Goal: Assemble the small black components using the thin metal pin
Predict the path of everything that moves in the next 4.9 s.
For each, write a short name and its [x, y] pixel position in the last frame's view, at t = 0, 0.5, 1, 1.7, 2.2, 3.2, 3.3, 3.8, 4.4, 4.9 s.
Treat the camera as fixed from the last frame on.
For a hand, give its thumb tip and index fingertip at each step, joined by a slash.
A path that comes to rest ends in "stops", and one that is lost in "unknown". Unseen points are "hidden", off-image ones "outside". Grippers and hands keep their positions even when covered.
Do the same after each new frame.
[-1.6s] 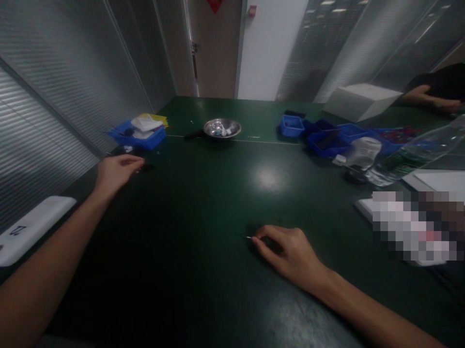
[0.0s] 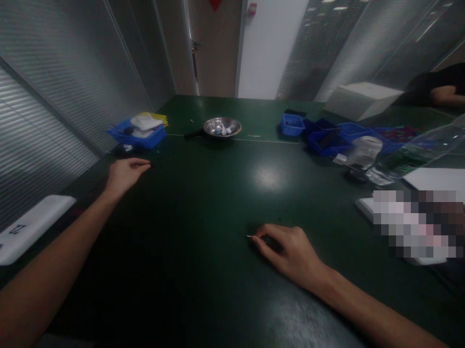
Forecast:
thin metal pin: [250, 236] [250, 236] [249, 237] [250, 236] [249, 236] [249, 237] [247, 239] [245, 241] [242, 255] [253, 233]
small black component: [148, 166] [148, 166] [148, 166] [148, 166] [150, 167] [232, 233] [234, 235] [236, 237] [237, 243] [238, 245]
left hand: [150, 167]/[147, 164] [152, 168]/[151, 163] [152, 168]/[151, 165] [154, 168]/[151, 165] [153, 166]/[149, 166] [235, 246]/[244, 230] [234, 246]/[245, 228] [236, 249]/[249, 229] [238, 252]/[253, 230] [233, 254]/[250, 237]
right hand: [256, 240]/[256, 244] [256, 240]/[255, 243] [256, 240]/[256, 243] [256, 240]/[255, 243] [255, 240]/[254, 243] [254, 240]/[255, 244] [254, 242]/[255, 245] [250, 244]/[251, 247] [249, 256]/[251, 259] [259, 237]/[260, 241]

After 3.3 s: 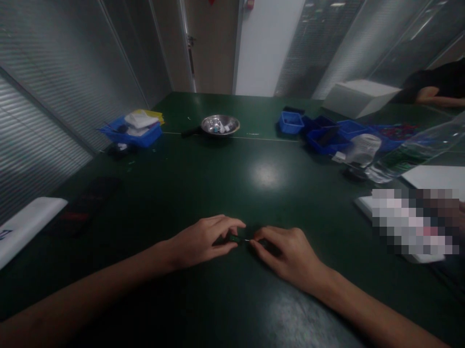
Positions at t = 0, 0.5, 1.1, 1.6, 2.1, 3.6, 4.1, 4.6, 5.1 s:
thin metal pin: [248, 241] [245, 243] [242, 257] [254, 235] [251, 233] [251, 236] stops
small black component: [234, 238] [237, 239] [237, 246] [238, 248] hidden [157, 169] stops
left hand: [234, 249]/[245, 229] [236, 251]/[249, 230] [238, 255]/[254, 232] [233, 257]/[251, 239] [215, 237]/[234, 229] [143, 170]/[141, 168] [152, 166]/[150, 164] [154, 167]/[153, 164] [159, 171]/[159, 169]
right hand: [254, 244]/[255, 247] [251, 246]/[252, 248] [249, 259]/[252, 261] [260, 239]/[261, 243] stops

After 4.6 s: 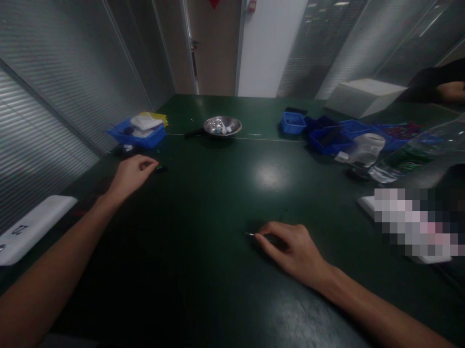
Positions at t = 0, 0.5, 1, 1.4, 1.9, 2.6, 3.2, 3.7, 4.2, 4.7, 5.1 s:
thin metal pin: [252, 234] [252, 234] [252, 235] [251, 236] [251, 236] [250, 235] [248, 237] [241, 240] [246, 238] [249, 236] [252, 233]
small black component: [161, 169] [161, 169] [161, 169] [161, 169] [163, 168] [185, 177] [232, 234] [237, 235] [236, 236] [233, 238] [192, 184]
left hand: [158, 166]/[157, 165] [163, 171]/[163, 169] [163, 171]/[164, 170] [163, 171]/[164, 170] [159, 174]/[165, 171] [185, 180]/[190, 177] [234, 244]/[251, 220] [237, 246]/[253, 222] [236, 246]/[253, 221] [230, 247]/[251, 229] [187, 189]/[198, 180]
right hand: [259, 237]/[258, 241] [259, 238]/[258, 241] [259, 238]/[258, 241] [259, 239]/[258, 243] [259, 239]/[258, 243] [258, 239]/[257, 242] [254, 240]/[255, 244] [248, 243]/[248, 245] [253, 243]/[252, 246] [256, 239]/[255, 242] [259, 238]/[257, 240]

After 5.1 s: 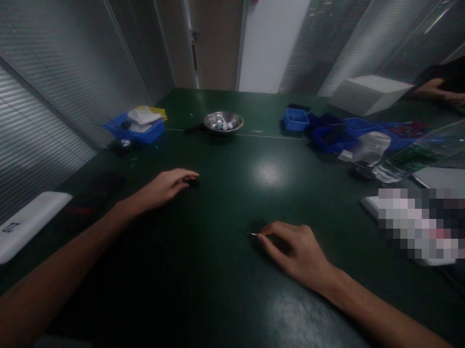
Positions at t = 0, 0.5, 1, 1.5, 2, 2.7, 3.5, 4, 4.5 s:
small black component: [193, 182] [153, 163] [153, 163] [153, 163] [153, 163] [153, 163] [153, 163] [153, 163] hidden
left hand: [187, 187]/[198, 178] [146, 168]/[137, 164] [143, 160]/[140, 158] [148, 161]/[147, 155] [155, 162]/[153, 157] [154, 163]/[151, 159] [153, 163]/[151, 160] [155, 164]/[157, 162] [160, 166]/[159, 160]

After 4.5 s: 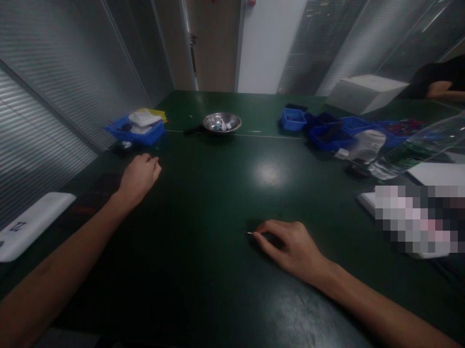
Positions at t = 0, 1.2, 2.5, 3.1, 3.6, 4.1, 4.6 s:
thin metal pin: [251, 233] [250, 233] [242, 241] [251, 228] stops
small black component: hidden [193, 187] [234, 240] [235, 238] [199, 187] [151, 163] [152, 162]
left hand: [160, 166]/[160, 160] [193, 188]/[194, 187] [241, 253]/[245, 242] [241, 251]/[250, 228] [203, 192]/[204, 187] [156, 166]/[152, 160] [157, 166]/[153, 160]
right hand: [257, 236]/[256, 239] [257, 236]/[256, 239] [248, 243]/[249, 246] [258, 231]/[258, 236] stops

